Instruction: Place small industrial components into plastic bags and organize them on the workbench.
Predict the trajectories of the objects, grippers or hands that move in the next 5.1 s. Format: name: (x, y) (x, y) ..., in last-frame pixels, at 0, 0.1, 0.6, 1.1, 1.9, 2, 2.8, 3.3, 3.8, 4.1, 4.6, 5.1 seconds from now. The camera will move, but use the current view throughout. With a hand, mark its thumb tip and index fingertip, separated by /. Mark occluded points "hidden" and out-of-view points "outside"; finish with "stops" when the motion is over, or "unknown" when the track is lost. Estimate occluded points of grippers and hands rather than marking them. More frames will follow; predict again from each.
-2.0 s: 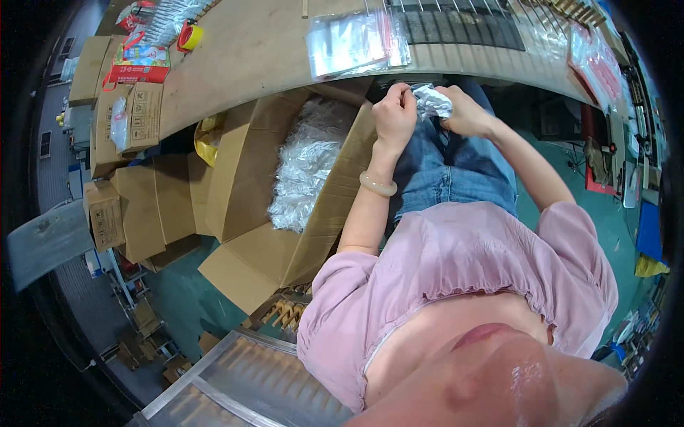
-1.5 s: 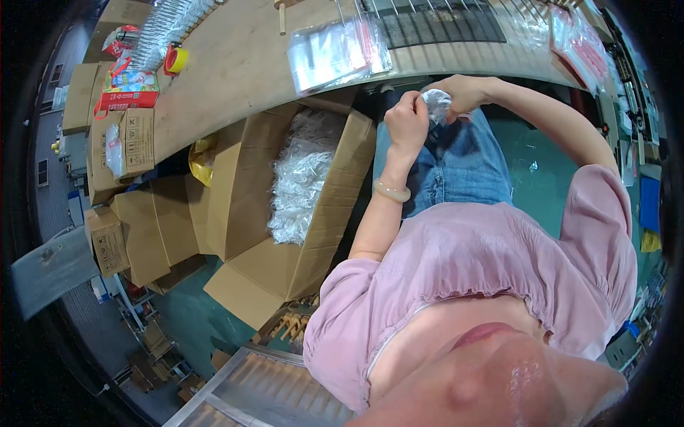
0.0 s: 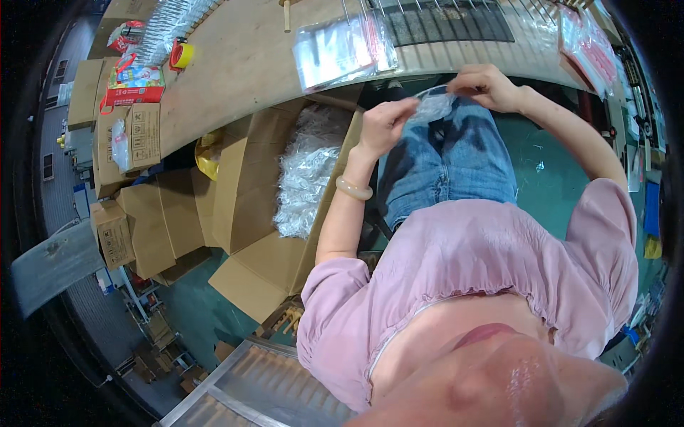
clear zip bag: (432, 105) (427, 106) (413, 122) (413, 140) (355, 132) (334, 141) hidden hidden hidden hidden hidden hidden
bunch of small white components: (432, 109) (427, 111) (409, 125) (390, 131) (359, 140) (339, 146) hidden hidden hidden hidden hidden hidden
left hand: (414, 114)/(414, 103) (407, 107)/(406, 97) (392, 125)/(394, 123) (405, 132)/(407, 133) (334, 142)/(333, 140) (316, 152)/(315, 151) (391, 144)/(386, 121) (438, 113)/(444, 88) (430, 120)/(438, 96) (359, 173)/(352, 155) (306, 3)/outside outside/(243, 7)
right hand: (464, 97)/(459, 93) (461, 95)/(457, 89) (443, 113)/(444, 112) (416, 135)/(416, 129) (383, 70)/(380, 71) (366, 41)/(360, 43) unknown

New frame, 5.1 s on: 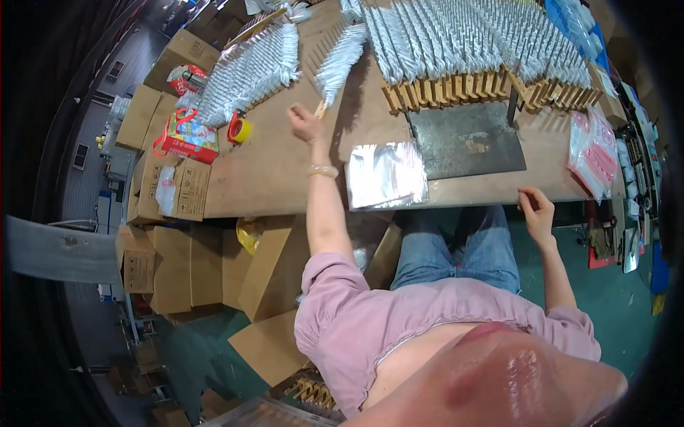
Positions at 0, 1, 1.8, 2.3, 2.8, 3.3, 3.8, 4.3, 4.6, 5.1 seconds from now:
wooden pin rack with white components: (342, 59) (439, 171) (475, 145) (458, 121) (449, 112) (447, 118) stops
clear zip bag: hidden hidden hidden hidden hidden (422, 179) (458, 198) (463, 203) (483, 219) (486, 215)
left hand: (298, 104)/(302, 111) (274, 182)/(287, 189) (410, 171)/(415, 172) (389, 155)/(393, 154) (388, 160)/(387, 157) (449, 212)/(453, 196) (458, 232)/(466, 229) (471, 229)/(471, 224) (482, 220)/(482, 216) (475, 212)/(473, 211)
right hand: (520, 196)/(518, 192) (542, 137)/(552, 142) (553, 159)/(556, 159) (547, 136)/(550, 136) (533, 123)/(537, 121) (533, 173)/(538, 166) (468, 210)/(463, 217) (474, 214)/(473, 220) (484, 215)/(485, 221) (497, 215)/(497, 206)

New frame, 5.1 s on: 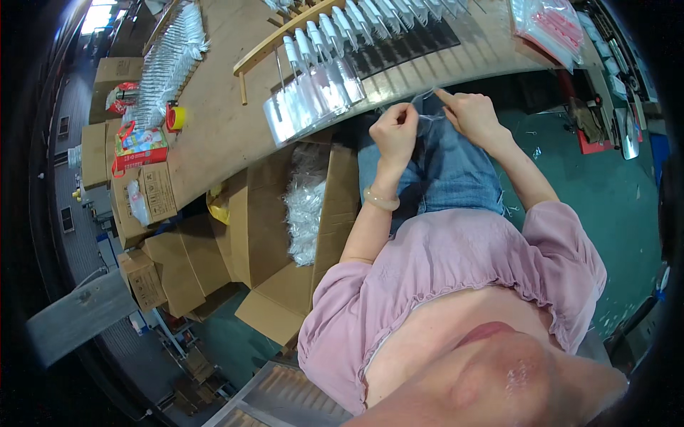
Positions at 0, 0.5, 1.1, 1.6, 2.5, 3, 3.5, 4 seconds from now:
clear zip bag: (427, 107) (415, 118) (409, 121) (433, 133) (435, 140) (443, 133) (432, 130) (419, 138)
bunch of small white components: (454, 4) outside (483, 27) (438, 127) (435, 135) (434, 132) (426, 134) (416, 142)
left hand: (412, 107)/(410, 106) (403, 123)/(401, 121) (404, 122)/(402, 116) (423, 122)/(421, 115) (422, 126)/(422, 121) (421, 124)/(421, 119) (411, 120)/(410, 116) (408, 147)/(408, 140)
right hand: (443, 104)/(438, 94) outside (466, 40)/(467, 32) (447, 136)/(441, 127) (454, 145)/(436, 125) (441, 136)/(439, 119) (437, 119)/(427, 111) (447, 126)/(434, 123)

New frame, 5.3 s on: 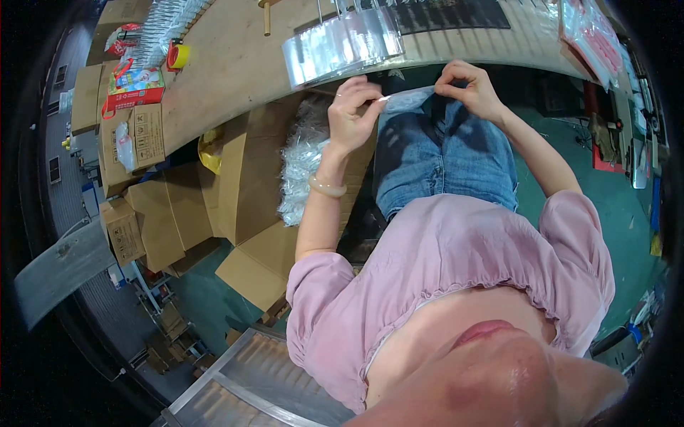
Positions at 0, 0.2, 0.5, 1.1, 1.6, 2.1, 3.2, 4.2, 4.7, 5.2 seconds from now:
clear zip bag: (407, 100) (411, 114) (405, 119) (301, 137) hidden hidden hidden hidden hidden hidden
bunch of small white components: (405, 104) (406, 117) (405, 124) (302, 146) hidden hidden hidden hidden hidden hidden
clear zip bag: hidden hidden hidden hidden (393, 40) (423, 77) (440, 83) (443, 94) (466, 102) (465, 96)
bunch of small white components: hidden hidden hidden hidden hidden outside outside (527, 30) (474, 95) (467, 88)
left hand: (382, 97)/(381, 94) (390, 109)/(391, 107) (393, 107)/(393, 106) (279, 127)/(273, 126) (395, 54)/(391, 53) (418, 91)/(414, 84) (420, 78)/(418, 78) (435, 92)/(434, 85) (458, 89)/(458, 83) (456, 85)/(455, 81)
right hand: (441, 93)/(442, 90) (433, 108)/(431, 101) (407, 110)/(406, 104) (449, 96)/(450, 94) (439, 95)/(436, 95) (442, 85)/(439, 86) (477, 71)/(477, 58) (499, 33)/(501, 24) (484, 108)/(467, 89) (481, 107)/(460, 79)

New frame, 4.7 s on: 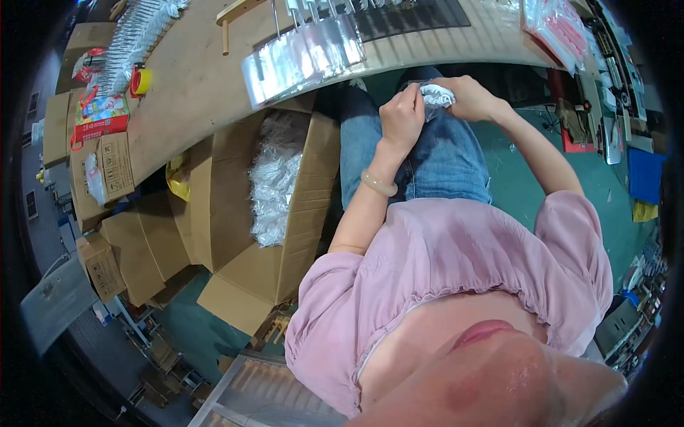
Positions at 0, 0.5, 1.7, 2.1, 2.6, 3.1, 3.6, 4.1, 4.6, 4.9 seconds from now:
clear zip bag: (430, 104) (428, 98) (430, 105) (413, 111) (400, 102) (376, 107) (372, 135) (357, 138) hidden hidden
bunch of small white components: (437, 96) (430, 89) (425, 105) (412, 115) (399, 103) (375, 109) (363, 127) (352, 145) hidden hidden
clear zip bag: hidden hidden hidden hidden hidden hidden hidden hidden (306, 52) (350, 49)
left hand: (420, 91)/(420, 86) (418, 88)/(417, 83) (412, 89)/(411, 86) (403, 99)/(405, 95) (386, 118)/(385, 110) (349, 110)/(350, 103) (362, 127)/(362, 126) (324, 138)/(326, 136) (323, 55)/(314, 52) (362, 64)/(363, 60)
right hand: (448, 108)/(430, 91) (445, 107)/(422, 81) (442, 104)/(430, 91) (442, 99)/(431, 94) (436, 95)/(425, 92) (407, 92)/(406, 89) (376, 125)/(373, 120) (390, 115)/(391, 110) (378, 123)/(379, 121) (398, 92)/(395, 92)

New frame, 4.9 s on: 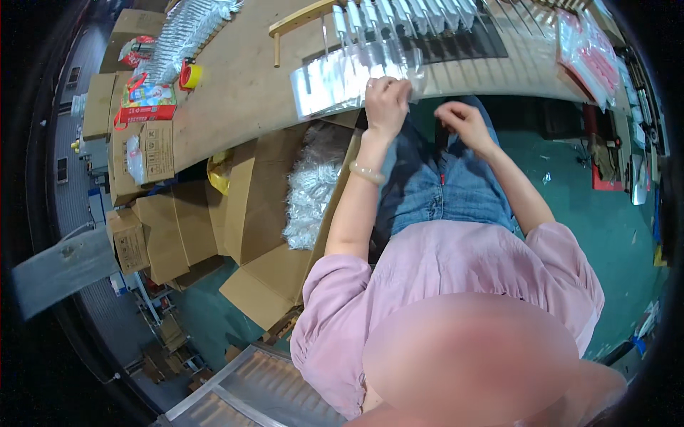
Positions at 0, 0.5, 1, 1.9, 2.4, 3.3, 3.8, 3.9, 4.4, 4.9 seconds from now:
clear zip bag: (393, 73) (438, 110) (445, 117) (440, 139) (448, 124) (457, 130) (435, 123) (430, 126) (415, 144) (414, 153)
bunch of small white components: (462, 15) (462, 15) (462, 15) outside (466, 127) (454, 133) (432, 128) (428, 132) (409, 143) (412, 154)
left hand: (404, 88)/(405, 84) (442, 127)/(438, 119) (443, 118)/(443, 118) (423, 138)/(422, 135) (437, 120)/(436, 115) (448, 122)/(446, 118) (417, 133)/(413, 124) (408, 131)/(405, 122) (395, 143)/(397, 141) (405, 146)/(407, 147)
right hand: (436, 118)/(434, 118) (442, 122)/(443, 124) (455, 112)/(451, 106) (442, 8)/outside (473, 128)/(462, 110) (474, 121)/(457, 109) (469, 118)/(461, 113) (462, 115)/(457, 110) (441, 138)/(442, 136) (414, 149)/(415, 145)

